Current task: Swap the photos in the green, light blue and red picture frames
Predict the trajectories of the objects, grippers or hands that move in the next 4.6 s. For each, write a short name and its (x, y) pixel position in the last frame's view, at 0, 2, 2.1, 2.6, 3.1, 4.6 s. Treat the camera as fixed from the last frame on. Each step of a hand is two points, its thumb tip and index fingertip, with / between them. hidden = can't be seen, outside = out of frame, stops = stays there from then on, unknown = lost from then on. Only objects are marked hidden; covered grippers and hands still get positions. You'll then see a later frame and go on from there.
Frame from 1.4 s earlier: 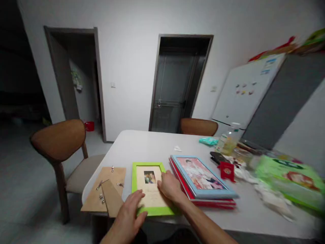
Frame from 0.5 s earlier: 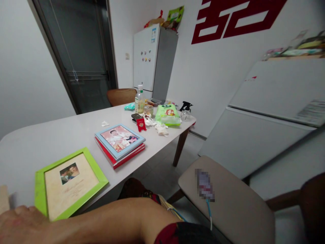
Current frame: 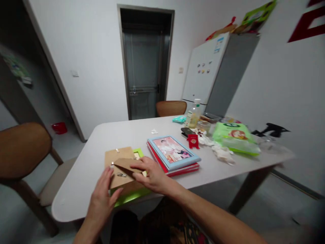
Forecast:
green picture frame: (134, 192) (127, 176) (127, 177) (125, 178) (125, 177) (129, 182)
brown backing board with stand: (123, 171) (127, 175) (127, 175) (124, 176) (126, 172) (129, 181)
left hand: (118, 186)/(112, 170) (123, 203)/(125, 188) (123, 204)/(125, 188) (123, 203)/(124, 186) (123, 205)/(124, 188) (123, 214)/(126, 192)
right hand: (134, 174)/(128, 168) (138, 165)/(138, 170) (138, 164)/(137, 169) (133, 169)/(131, 171) (115, 178)/(116, 182) (124, 159)/(127, 155)

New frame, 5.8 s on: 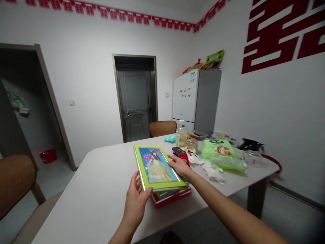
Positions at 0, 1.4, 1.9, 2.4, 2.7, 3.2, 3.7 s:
green picture frame: (158, 167) (115, 172) (100, 177) stops
photo of a girl in a yellow dress: (157, 165) (112, 170) (87, 176) stops
light blue picture frame: (168, 192) (116, 187) (89, 201) stops
red picture frame: (171, 199) (119, 193) (95, 206) stops
left hand: (151, 184)/(141, 170) (107, 199)/(104, 181) (98, 169)/(86, 155) (112, 174)/(102, 151) (114, 176)/(105, 156) (87, 158)/(100, 179) (89, 165)/(101, 185)
right hand: (167, 163)/(164, 156) (130, 172)/(128, 172) (114, 160)/(121, 142) (112, 170)/(116, 145) (111, 172)/(116, 151) (114, 148)/(112, 173) (112, 156)/(111, 178)

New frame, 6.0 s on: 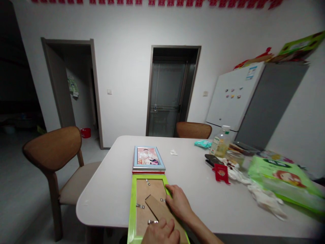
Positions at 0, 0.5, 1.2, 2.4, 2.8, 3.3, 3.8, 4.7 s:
right hand: (169, 195)/(165, 186) (169, 200)/(163, 191) (153, 185)/(151, 184) (144, 197)/(140, 195) (157, 221)/(149, 212) (148, 215)/(144, 206) (141, 198)/(140, 197) (157, 201)/(157, 199)

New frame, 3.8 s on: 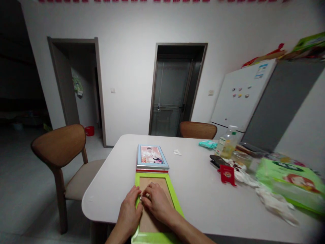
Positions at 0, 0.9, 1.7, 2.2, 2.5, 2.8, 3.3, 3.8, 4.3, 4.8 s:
brown backing board with stand: (154, 205) (156, 206) (154, 205) (148, 193) (125, 195) (133, 198) (111, 195) (108, 196) stops
cream paper insert with couple picture: hidden hidden hidden hidden (148, 195) (157, 190) (155, 204) (158, 204) (160, 194) (145, 173)
left hand: (139, 202)/(142, 191) (138, 203)/(142, 191) (139, 203)/(142, 192) (138, 188)/(141, 187) (121, 189)/(123, 191) (125, 189)/(127, 191) (104, 186)/(102, 185) (145, 222)/(144, 201) (173, 236)/(162, 193) (141, 196)/(143, 182)
right hand: (145, 196)/(144, 195) (161, 199)/(161, 198) (158, 207)/(156, 201) (149, 193)/(147, 188) (166, 193)/(164, 186) (155, 204)/(151, 203) (166, 204)/(165, 208) (176, 195)/(173, 180) (169, 184)/(172, 171) (170, 188)/(168, 174)

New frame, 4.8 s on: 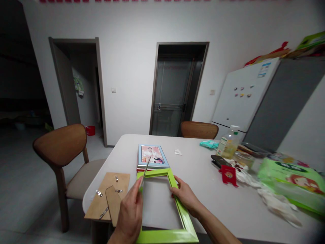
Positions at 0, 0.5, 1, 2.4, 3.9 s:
cream paper insert with couple picture: (145, 174) (116, 186) (117, 187) hidden hidden
photo of a girl in a yellow dress: (145, 174) (135, 197) (138, 197) (151, 197) (161, 203)
left hand: (141, 196)/(144, 182) (124, 192)/(123, 186) (123, 192)/(122, 184) (143, 188)/(145, 184) (143, 209)/(142, 191)
right hand: (171, 188)/(169, 174) (175, 190)/(173, 178) (165, 189)/(163, 181) (161, 185)/(155, 176) (168, 195)/(162, 186)

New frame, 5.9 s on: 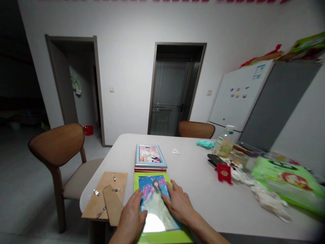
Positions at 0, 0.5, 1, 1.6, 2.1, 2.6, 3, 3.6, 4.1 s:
brown backing board with stand: (107, 196) (107, 196) (107, 196) (107, 196) (107, 196) (107, 196) (107, 196) (109, 196) (108, 188)
left hand: (142, 212)/(142, 193) (141, 209)/(142, 191) (140, 206)/(141, 191) (141, 208)/(142, 191) (141, 208)/(143, 192) (141, 209)/(143, 192) (141, 209)/(143, 192) (101, 221)/(103, 199) (101, 210)/(101, 194)
right hand: (165, 195)/(166, 183) (168, 189)/(164, 181) (167, 189)/(163, 182) (163, 197)/(160, 189) (162, 202)/(158, 190) (168, 180)/(166, 174) (179, 174)/(180, 172) (129, 205)/(128, 196) (117, 207)/(114, 190)

